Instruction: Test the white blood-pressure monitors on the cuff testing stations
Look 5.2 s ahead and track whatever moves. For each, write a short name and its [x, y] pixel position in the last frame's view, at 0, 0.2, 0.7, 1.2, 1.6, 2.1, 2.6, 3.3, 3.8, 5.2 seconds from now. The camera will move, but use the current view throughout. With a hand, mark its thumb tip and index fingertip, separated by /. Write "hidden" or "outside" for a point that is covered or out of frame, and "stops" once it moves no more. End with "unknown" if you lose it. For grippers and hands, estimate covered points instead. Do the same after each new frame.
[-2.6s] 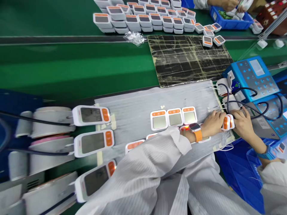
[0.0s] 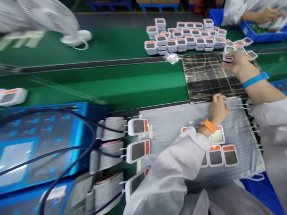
white monitor with orange buttons: [217, 135] [217, 135] [218, 136] [236, 112] [234, 112] [232, 111] [234, 111] [232, 111] [236, 109] [232, 110]
white monitor with orange buttons: [216, 156] [216, 156] [216, 156] [216, 156] [216, 156] [216, 156] [216, 156] [216, 156] [216, 156] [239, 137]
left hand: [223, 107]/[226, 99] [216, 99]/[214, 94] [223, 131]/[214, 127] [235, 119]/[235, 105] [236, 120]/[231, 105] [238, 120]/[234, 105] [239, 120]/[233, 105] [239, 120]/[234, 105] [242, 119]/[242, 103] [238, 149]/[243, 128]
right hand: [237, 59]/[226, 66] [223, 119]/[219, 114] [237, 119]/[231, 116] [241, 110]/[235, 110] [238, 110]/[232, 110] [239, 110]/[232, 109] [238, 113]/[233, 113] [238, 114]/[232, 114] [241, 115]/[234, 112] [245, 139]/[235, 135]

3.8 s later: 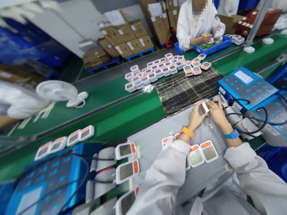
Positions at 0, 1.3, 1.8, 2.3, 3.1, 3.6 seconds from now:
white monitor with orange buttons: [196, 156] [203, 130] [207, 127] [208, 124] [212, 123] [212, 123]
left hand: [210, 114]/[204, 101] [208, 141]/[207, 121] [211, 137]/[207, 119] [211, 134]/[206, 120] [217, 133]/[211, 118] [217, 132]/[212, 118]
right hand: [210, 110]/[205, 111] [201, 130]/[201, 129] unknown

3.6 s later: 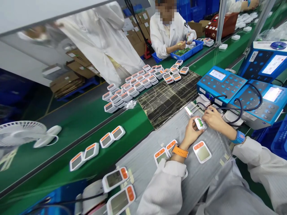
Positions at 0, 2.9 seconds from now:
white monitor with orange buttons: [200, 124] [206, 120]
white monitor with orange buttons: [118, 133] [157, 139]
white monitor with orange buttons: [106, 140] [140, 158]
white monitor with orange buttons: [91, 152] [105, 192]
white monitor with orange buttons: [77, 161] [76, 209]
left hand: [206, 131]/[198, 118] [158, 147]/[148, 140]
right hand: [204, 117]/[203, 121] [169, 136]/[162, 128]

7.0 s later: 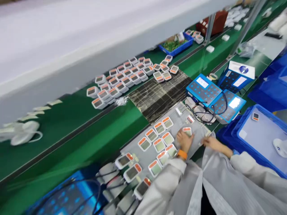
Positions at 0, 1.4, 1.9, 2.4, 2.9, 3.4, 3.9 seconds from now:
white monitor with orange buttons: [187, 132] [194, 127] [195, 127] [196, 126] [196, 127] [198, 126] [195, 126]
left hand: [191, 132]/[182, 128] [200, 132]/[192, 126] [201, 131]/[194, 125] [201, 131]/[194, 125] [202, 130]/[194, 124] [202, 129]/[196, 122] [186, 141]/[182, 137]

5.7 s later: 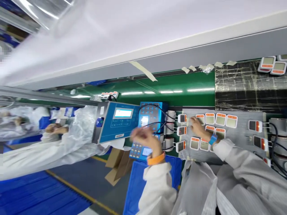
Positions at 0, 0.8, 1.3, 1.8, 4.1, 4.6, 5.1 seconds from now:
white monitor with orange buttons: [182, 118] [182, 118] [192, 119] [207, 113] hidden hidden hidden
left hand: [177, 119]/[176, 113] [178, 120]/[180, 118] [178, 132]/[177, 126] [185, 128]/[181, 125] [170, 135]/[170, 132] [172, 142]/[175, 139] [180, 135]/[181, 126]
right hand: [192, 126]/[187, 120] [182, 124]/[181, 114] [190, 125]/[191, 114] [206, 117]/[210, 108] [233, 96]/[234, 92] [188, 136]/[184, 126] [187, 129]/[183, 126]

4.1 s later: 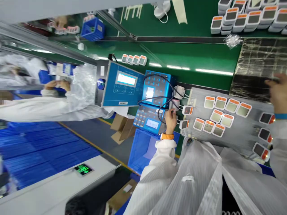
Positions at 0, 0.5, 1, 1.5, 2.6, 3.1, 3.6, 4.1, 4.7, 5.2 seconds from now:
left hand: [174, 112]/[175, 109] [175, 119]/[178, 116] [184, 114]/[187, 105] [186, 115]/[185, 105] [182, 107]/[185, 105] [185, 114]/[186, 109] [188, 116]/[189, 109] [188, 118]/[189, 110] [186, 109]/[188, 110] [186, 114]/[184, 103]
right hand: [253, 84]/[256, 80] [191, 116]/[189, 106] [192, 110]/[188, 107] [190, 115]/[187, 105] [189, 114]/[187, 106] [186, 113]/[185, 103] [187, 113]/[187, 104] [186, 113]/[186, 103] [187, 114]/[189, 104] [186, 115]/[185, 103]

